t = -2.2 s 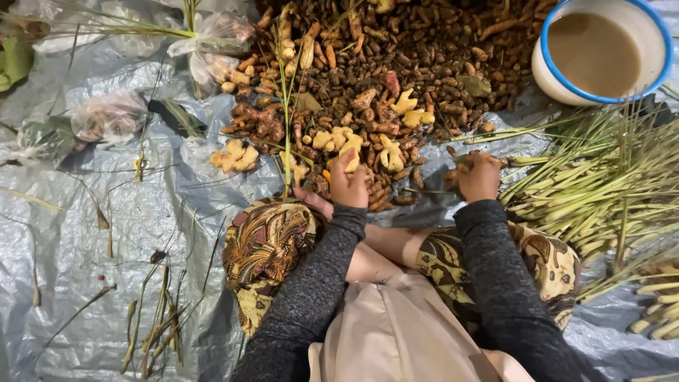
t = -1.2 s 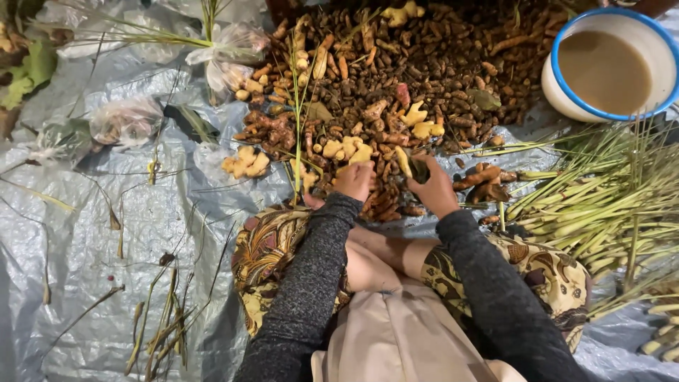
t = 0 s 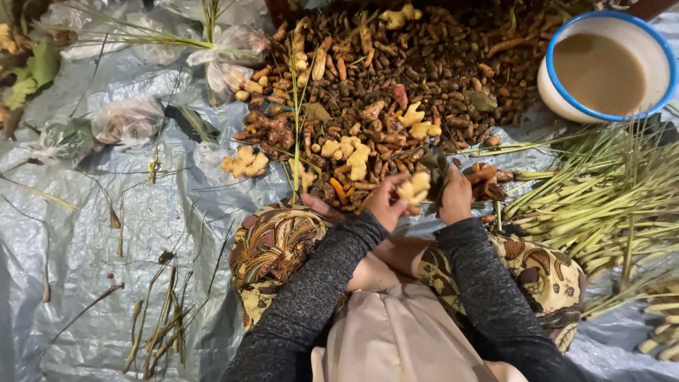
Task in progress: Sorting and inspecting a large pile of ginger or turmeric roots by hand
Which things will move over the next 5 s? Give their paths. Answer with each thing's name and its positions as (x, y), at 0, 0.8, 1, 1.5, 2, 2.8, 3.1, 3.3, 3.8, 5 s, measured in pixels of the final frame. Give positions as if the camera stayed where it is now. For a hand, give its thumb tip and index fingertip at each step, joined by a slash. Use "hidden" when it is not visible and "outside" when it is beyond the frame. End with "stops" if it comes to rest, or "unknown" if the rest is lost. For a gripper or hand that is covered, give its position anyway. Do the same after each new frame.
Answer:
dark green scouring pad: (436, 175) (395, 193) (403, 186) (393, 177) (430, 180) (425, 172) (413, 172) (423, 171) (428, 176) (484, 178)
knobby pale yellow ginger root: (414, 189) (393, 204) (400, 202) (403, 197) (407, 188) (399, 181) (405, 186) (393, 176) (398, 174) (472, 191)
left hand: (404, 202)/(405, 178) (395, 201)/(392, 208) (393, 188)/(396, 201) (392, 180)/(394, 199) (398, 177)/(405, 193) (403, 193)/(393, 176) (406, 198)/(394, 179) (397, 186)/(384, 172) (400, 187)/(387, 176) (391, 187)/(389, 171)
right hand: (441, 168)/(432, 171) (395, 200)/(393, 188) (407, 185)/(410, 190) (416, 178)/(416, 181) (437, 164)/(427, 177) (430, 170)/(427, 166) (423, 180)/(420, 171) (432, 179)/(424, 171) (436, 159)/(424, 168) (476, 184)/(496, 178)

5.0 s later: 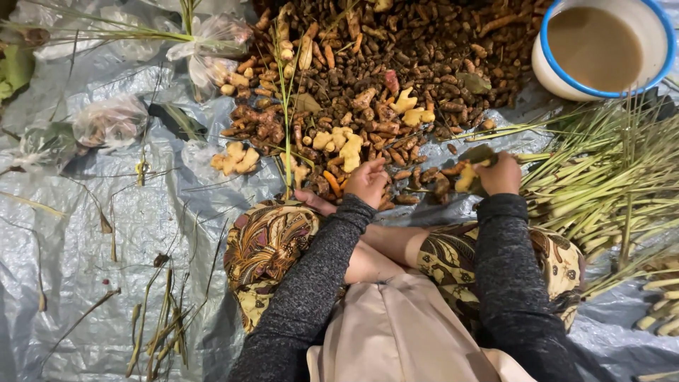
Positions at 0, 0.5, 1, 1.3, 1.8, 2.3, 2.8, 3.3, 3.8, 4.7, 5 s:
dark green scouring pad: (478, 161) (428, 176) (501, 157) (497, 141) (382, 201) (400, 173) (398, 167) (389, 174) (400, 172) (391, 168) (420, 173)
small orange-brown turmeric root: hidden hidden hidden hidden hidden (380, 171) (384, 177) (376, 179) (390, 185) (379, 175) (403, 181)
left hand: (384, 176)/(381, 160) (364, 167)/(362, 151) (361, 164)/(359, 150) (355, 158)/(352, 146) (357, 159)/(355, 146) (384, 172)/(383, 171) (399, 181)/(390, 176) (376, 162)/(369, 162) (390, 181)/(393, 180) (387, 178)/(386, 175) (401, 174)/(398, 177)
right hand: (471, 168)/(491, 161) (430, 189)/(440, 167) (499, 159)/(509, 154) (491, 149)/(498, 140) (387, 202)/(388, 187) (397, 175)/(397, 163) (404, 157)/(401, 156) (385, 175)/(387, 166) (394, 166)/(394, 162) (396, 171)/(387, 155) (428, 149)/(419, 158)

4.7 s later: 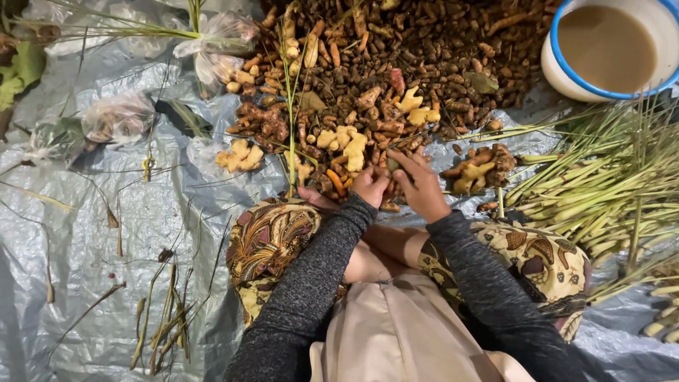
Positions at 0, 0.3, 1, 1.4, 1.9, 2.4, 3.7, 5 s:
dark green scouring pad: (394, 167) (423, 172) (391, 193) (404, 173) (396, 171) (409, 178) (420, 182) (410, 176)
small orange-brown turmeric root: (382, 173) (406, 179) (386, 163) (384, 163) (385, 176) (390, 177) hidden hidden
left hand: (390, 177)/(389, 173) (405, 172)/(401, 176) (389, 166)/(388, 158) (397, 168)/(392, 161) (393, 174)/(388, 182) (395, 174)/(392, 168) (387, 179)/(384, 182) (397, 178)/(400, 170)
right hand: (399, 170)/(391, 153) (432, 148)/(423, 156) (392, 196)/(386, 165) (410, 157)/(404, 156) (398, 165)/(398, 168) (404, 166)/(403, 164) (413, 176)/(423, 172) (407, 161)/(408, 170)

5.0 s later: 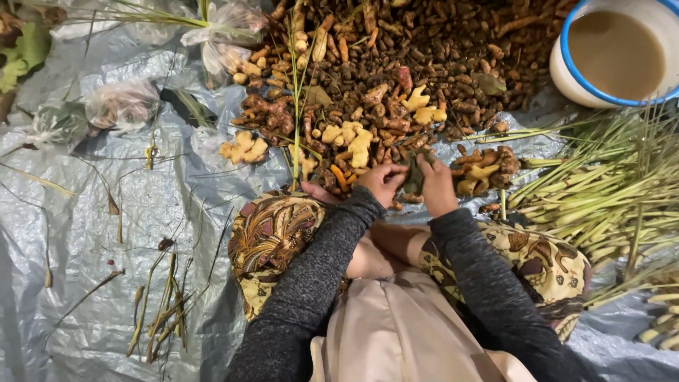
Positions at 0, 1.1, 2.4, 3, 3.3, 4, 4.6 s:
dark green scouring pad: (415, 174) (422, 170) (405, 183) (404, 179) (415, 178) (401, 199) (412, 177)
small brown turmeric root: (399, 170) (384, 156) (388, 169) (393, 169) (397, 166) (443, 153) (443, 153)
left hand: (402, 175)/(405, 167) (393, 165)/(390, 153) (398, 178)/(399, 173) (399, 170)/(396, 160) (396, 167)/(398, 156) (376, 162)/(378, 153) (399, 172)/(391, 160)
right hand: (413, 159)/(413, 168) (442, 157)/(431, 150) (403, 169)/(409, 162) (406, 161)/(400, 165) (406, 161)/(409, 163) (421, 194)/(417, 186) (415, 159)/(407, 162)

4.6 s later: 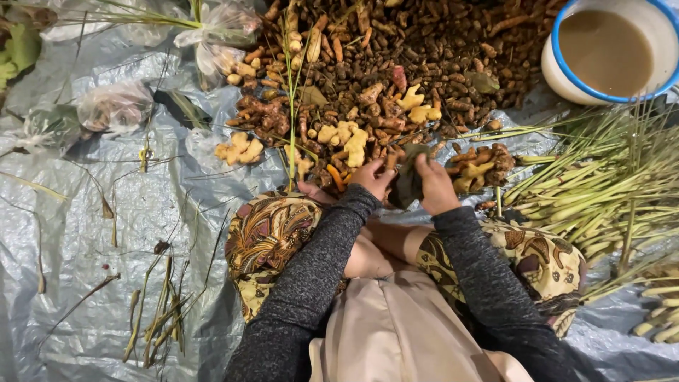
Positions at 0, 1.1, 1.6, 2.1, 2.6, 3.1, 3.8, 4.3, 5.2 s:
dark green scouring pad: (408, 176) (408, 180) (416, 173) (398, 173) (424, 167) (426, 157) (469, 165) (478, 116) (436, 146)
finger-shaped turmeric root: (390, 162) (401, 177) (407, 169) (384, 172) (405, 169) (402, 163) hidden hidden hidden
left hand: (395, 172)/(388, 160) (399, 182)/(398, 176) (400, 172)/(405, 162) (394, 167)/(394, 164) (399, 168)/(399, 160) (407, 168)/(401, 164) (398, 188)/(400, 185) (406, 212)/(407, 191) (374, 153)/(373, 145)
right hand: (411, 157)/(403, 161) (409, 161)/(411, 173) (415, 173)/(423, 161) (395, 170)/(394, 149) (428, 150)/(422, 167) (417, 168)/(423, 155) (476, 170)/(468, 158) (471, 125)/(473, 113) (436, 146)/(441, 134)

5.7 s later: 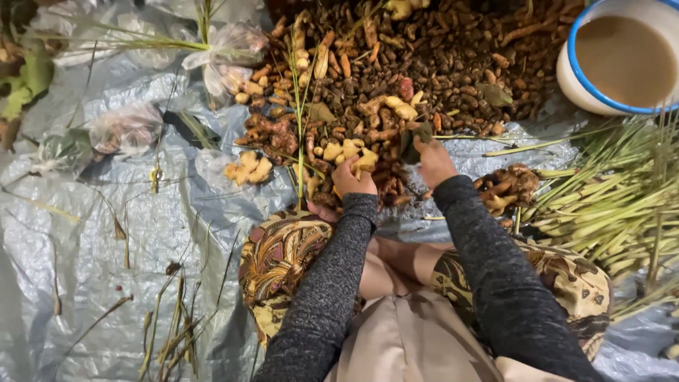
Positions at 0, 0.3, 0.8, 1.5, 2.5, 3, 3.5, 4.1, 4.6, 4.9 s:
dark green scouring pad: (415, 142) (400, 190) (398, 191) (414, 211) (428, 199) (426, 205) (419, 195) (417, 192) (413, 195) (431, 203)
stubby orange turmeric root: hidden hidden hidden (386, 175) (408, 204) (394, 194) (398, 201) (401, 203) (403, 198) (403, 195)
left hand: (363, 170)/(356, 158) (358, 169)/(354, 155) (366, 171)/(360, 157) (401, 186)/(383, 179) (417, 211)/(409, 205) (413, 199)/(405, 189) (420, 200)/(411, 186) (410, 201)/(413, 211) (401, 193)/(398, 190) (412, 196)/(404, 195)
right hand: (408, 147)/(416, 134) (416, 188)/(413, 178) (409, 182)/(403, 166) (427, 202)/(425, 172) (428, 208)/(430, 188) (419, 194)/(416, 205) (412, 200)/(410, 182) (416, 195)/(413, 201) (418, 199)/(416, 193) (424, 194)/(430, 207)

